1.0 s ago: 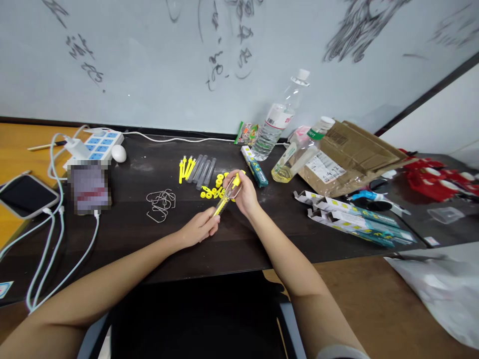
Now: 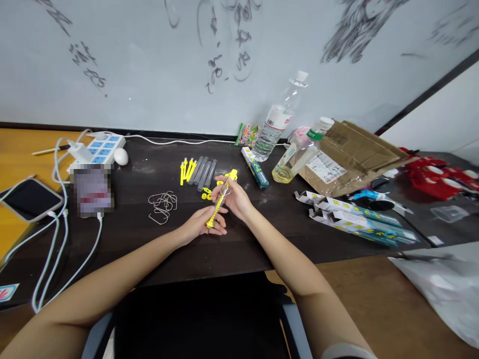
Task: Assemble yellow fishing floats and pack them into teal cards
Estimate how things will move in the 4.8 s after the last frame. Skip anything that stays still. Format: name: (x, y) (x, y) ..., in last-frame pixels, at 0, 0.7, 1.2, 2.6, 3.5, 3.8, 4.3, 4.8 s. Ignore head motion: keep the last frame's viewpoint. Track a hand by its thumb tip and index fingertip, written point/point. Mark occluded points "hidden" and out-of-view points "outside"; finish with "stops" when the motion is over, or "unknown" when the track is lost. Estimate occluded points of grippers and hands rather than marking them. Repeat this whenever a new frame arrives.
assembled yellow float with clear tube: (222, 198) (238, 191) (226, 195) (192, 196) (191, 196) (191, 194) (184, 200) (198, 191)
long teal and white box: (344, 207) (344, 207) (344, 207) (344, 207) (344, 207) (344, 207) (259, 212) (239, 214)
left hand: (218, 207)/(226, 212) (222, 212)/(229, 210) (217, 205)/(226, 210) (188, 183)/(188, 181) (187, 184)/(175, 180) (185, 183)/(174, 180) (189, 183)/(193, 182) (200, 195)/(202, 192)
right hand: (228, 178)/(217, 180) (247, 166)/(239, 173) (228, 177)/(220, 180) (220, 199)/(218, 203) unknown

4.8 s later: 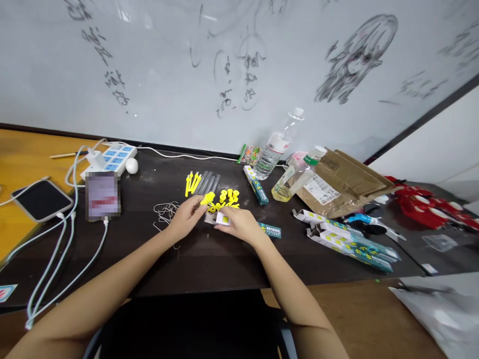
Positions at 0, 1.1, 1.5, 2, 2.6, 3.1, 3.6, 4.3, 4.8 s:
assembled yellow float with clear tube: (205, 202) (219, 217) (215, 217) (213, 216) (212, 215) (212, 219) (215, 220) (219, 217) (219, 225)
long teal and white box: (247, 224) (261, 225) (257, 223) (252, 227) (261, 225) (262, 229) (258, 228) (263, 227) (259, 229)
left hand: (207, 206)/(208, 204) (218, 221)/(223, 218) (213, 222)/(216, 219) (210, 228)/(212, 221) (209, 218)/(206, 211) (212, 222)/(206, 218) (214, 224)/(214, 214) (210, 216)/(216, 213) (216, 226)/(217, 224)

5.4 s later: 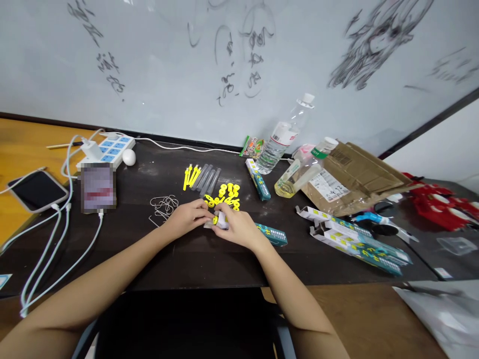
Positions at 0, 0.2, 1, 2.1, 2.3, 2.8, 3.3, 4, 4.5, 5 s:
long teal and white box: (252, 229) (252, 230) (251, 229) (252, 227) (248, 229) (245, 225) (209, 207) (206, 207) stops
left hand: (210, 219)/(214, 219) (210, 222)/(213, 219) (212, 219)/(214, 220) (214, 216)/(213, 216) (215, 219)/(214, 222) (215, 221)/(217, 214) (193, 190)/(193, 187) (193, 191)/(188, 183) (191, 191)/(198, 183) (195, 195)/(202, 188)
right hand: (213, 227)/(215, 212) (215, 227)/(215, 213) (212, 226)/(213, 209) (213, 224)/(218, 203) (207, 232)/(210, 207) (212, 231)/(215, 202) (214, 222)/(219, 206) (211, 221)/(214, 208) stops

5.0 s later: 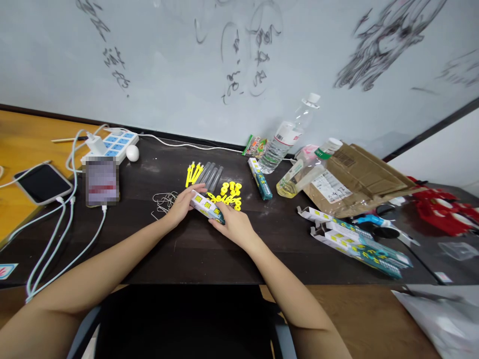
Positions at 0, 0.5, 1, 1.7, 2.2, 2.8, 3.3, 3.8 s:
long teal and white box: (207, 207) (208, 207) (210, 207) (225, 188) (218, 186) (218, 186) (235, 170) (249, 179)
left hand: (197, 192)/(204, 185) (194, 187)/(203, 182) (200, 191)/(204, 183) (223, 239)/(220, 193) (216, 227)/(216, 189) (216, 224)/(216, 191) (219, 224)/(219, 190) (217, 224)/(223, 199)
right hand: (211, 220)/(214, 207) (212, 220)/(214, 206) (213, 218)/(215, 205) (227, 197)/(224, 197) (215, 207)/(216, 198) (208, 213)/(214, 194) (233, 199)/(234, 192) (252, 194)/(257, 186)

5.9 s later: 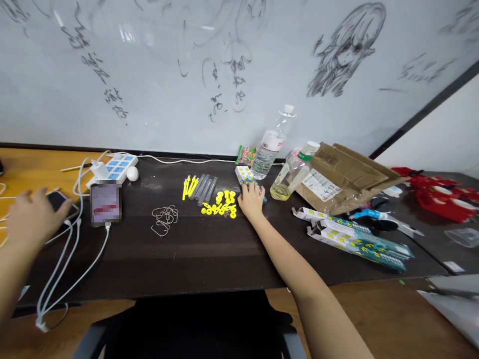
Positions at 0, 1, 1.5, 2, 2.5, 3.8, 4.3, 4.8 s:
yellow plastic rod: hidden hidden hidden hidden (186, 187) (205, 211) (204, 213) (203, 208)
thin metal hook: hidden hidden (172, 204) (172, 201) hidden (193, 199) hidden hidden
left hand: (87, 193)/(63, 184) (172, 206)/(168, 208) (171, 202)/(168, 206) (174, 201)/(175, 200) (188, 183)/(184, 183) (197, 202)/(193, 203) (204, 213)/(205, 202) (202, 211)/(204, 210)
right hand: (243, 195)/(243, 186) (241, 196)/(241, 188) (238, 196)/(237, 192) (236, 197)/(234, 193) (237, 197)/(235, 193) (207, 220)/(213, 222) (212, 214)/(212, 215) (211, 216)/(208, 210)

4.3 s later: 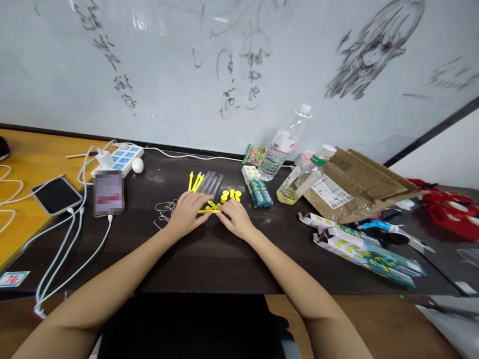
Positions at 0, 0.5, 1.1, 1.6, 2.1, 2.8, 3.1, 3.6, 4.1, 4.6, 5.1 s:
yellow plastic rod: (209, 211) (208, 206) (212, 215) (210, 212) (209, 213) (211, 214) (210, 218) (212, 215) (212, 208) (213, 208) (193, 189)
left hand: (209, 212)/(211, 200) (207, 209)/(209, 208) (211, 218)/(212, 218) (210, 215)/(212, 214) (210, 218)/(209, 212) (211, 218)/(211, 217) (215, 223)/(214, 214) (203, 219)/(208, 218) (211, 211)/(211, 219) (209, 212)/(213, 210) (191, 192)/(196, 193)
right hand: (217, 213)/(217, 213) (215, 215)/(212, 208) (218, 212)/(220, 208) (218, 211)/(219, 207) (214, 216)/(215, 212) (215, 211)/(220, 216) (213, 213)/(219, 222) (233, 197)/(233, 207) (233, 200)/(234, 207) (231, 202)/(232, 208) (217, 215)/(216, 214)

